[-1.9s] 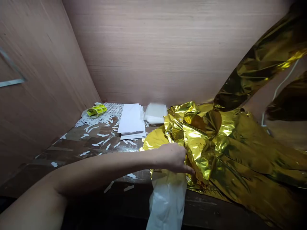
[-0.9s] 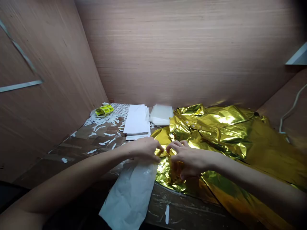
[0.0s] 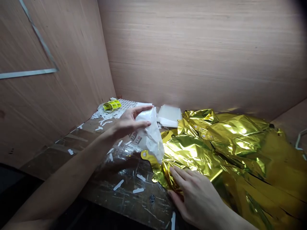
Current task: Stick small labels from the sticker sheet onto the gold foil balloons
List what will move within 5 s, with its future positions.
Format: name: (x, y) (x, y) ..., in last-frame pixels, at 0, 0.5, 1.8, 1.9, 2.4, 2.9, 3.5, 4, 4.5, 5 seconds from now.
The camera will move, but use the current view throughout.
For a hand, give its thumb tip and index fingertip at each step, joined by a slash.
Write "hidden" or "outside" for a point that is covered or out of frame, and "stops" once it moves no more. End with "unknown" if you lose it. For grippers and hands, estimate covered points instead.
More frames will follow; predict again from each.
white sticker sheet: (149, 133) (164, 140) (176, 164) (177, 167) (177, 171) (177, 172) (176, 178) (176, 180) (186, 165) (202, 142)
gold foil balloon: (192, 160) (182, 170) stops
left hand: (152, 124)/(153, 108) (166, 133)/(162, 117) (172, 146)/(168, 153) (176, 153)/(172, 151) (174, 151)/(173, 155) (175, 152)/(175, 155) (175, 154)/(175, 160) (175, 157)/(176, 156) (165, 142)/(164, 145) (168, 143)/(170, 146)
right hand: (175, 185)/(170, 170) (172, 158)/(174, 137) (178, 157)/(174, 145) (180, 152)/(174, 148) (180, 151)/(176, 153) (179, 152)/(176, 153) (179, 152)/(178, 159) (178, 154)/(178, 161) (190, 143)/(191, 152) (210, 136)/(208, 136)

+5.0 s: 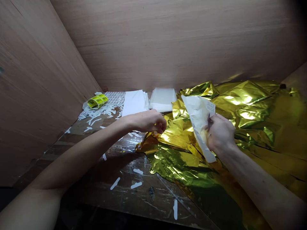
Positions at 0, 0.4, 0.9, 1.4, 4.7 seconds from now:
white sticker sheet: (199, 123) (196, 124) (194, 125) (193, 126) (148, 115)
gold foil balloon: (182, 157) (182, 157) (182, 157) (182, 157) (215, 120)
left hand: (161, 131)/(163, 134) (163, 133)/(167, 138) (162, 132)/(164, 138) (163, 137)/(165, 137) (137, 121)/(136, 121)
right hand: (208, 114)/(206, 114) (205, 114)/(204, 115) (203, 114)/(202, 117) (203, 114)/(201, 119) (206, 141)/(198, 121)

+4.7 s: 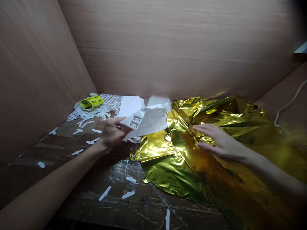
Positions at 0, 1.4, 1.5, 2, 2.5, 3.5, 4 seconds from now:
white sticker sheet: (146, 121) (149, 124) (149, 121) (149, 123) (149, 115) (155, 152) (156, 165)
gold foil balloon: (206, 131) (210, 119) stops
gold foil balloon: (177, 166) (177, 166) (177, 166) (172, 156) (176, 155) (175, 185) (175, 185)
left hand: (135, 126)/(134, 127) (136, 128)/(136, 129) (134, 127)/(134, 128) (136, 128)/(135, 129) (134, 124)/(130, 130) (149, 153)/(155, 138) (154, 145)/(155, 148)

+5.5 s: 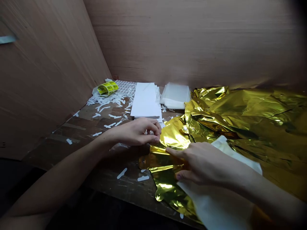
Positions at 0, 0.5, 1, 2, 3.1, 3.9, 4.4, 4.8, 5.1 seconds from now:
white sticker sheet: (223, 192) (241, 188) (239, 188) (244, 193) (259, 141) (187, 147) (185, 157) (187, 163) (188, 168)
gold foil balloon: (175, 163) (179, 160) (178, 161) (182, 160) (215, 114) (221, 123) stops
left hand: (159, 140)/(159, 144) (161, 146)/(161, 152) (162, 146)/(162, 152) (163, 155)/(163, 148) (162, 142)/(166, 139) (176, 135)/(177, 136) (182, 141)/(183, 135) (182, 142)/(182, 142) (183, 143)/(183, 143)
right hand: (178, 173)/(172, 155) (190, 184)/(178, 136) (188, 182)/(179, 137) (187, 185)/(179, 138) (227, 119)/(226, 117) (186, 130)/(181, 125) (190, 137)/(186, 135) (186, 139)/(185, 141) (188, 138)/(187, 143)

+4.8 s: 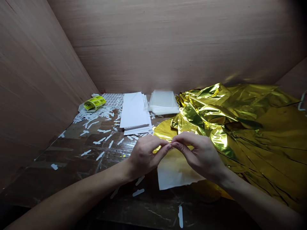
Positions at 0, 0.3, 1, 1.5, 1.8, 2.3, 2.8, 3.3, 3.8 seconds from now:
white sticker sheet: (177, 169) (179, 173) (198, 182) (198, 184) (198, 185) (199, 185) (200, 185) (202, 186) (200, 179)
left hand: (170, 148)/(170, 148) (171, 149)/(171, 149) (158, 132)/(159, 134) (158, 141)/(158, 146) (157, 142)/(156, 148) (158, 143)/(157, 148) (158, 144)/(158, 146) (163, 155)/(157, 147) (163, 157)/(156, 141)
right hand: (173, 144)/(173, 147) (175, 143)/(175, 148) (175, 144)/(183, 155) (172, 150)/(180, 160) (172, 150)/(180, 160) (173, 151)/(181, 161) (173, 151)/(181, 161) (173, 153)/(179, 162) (171, 153)/(176, 162)

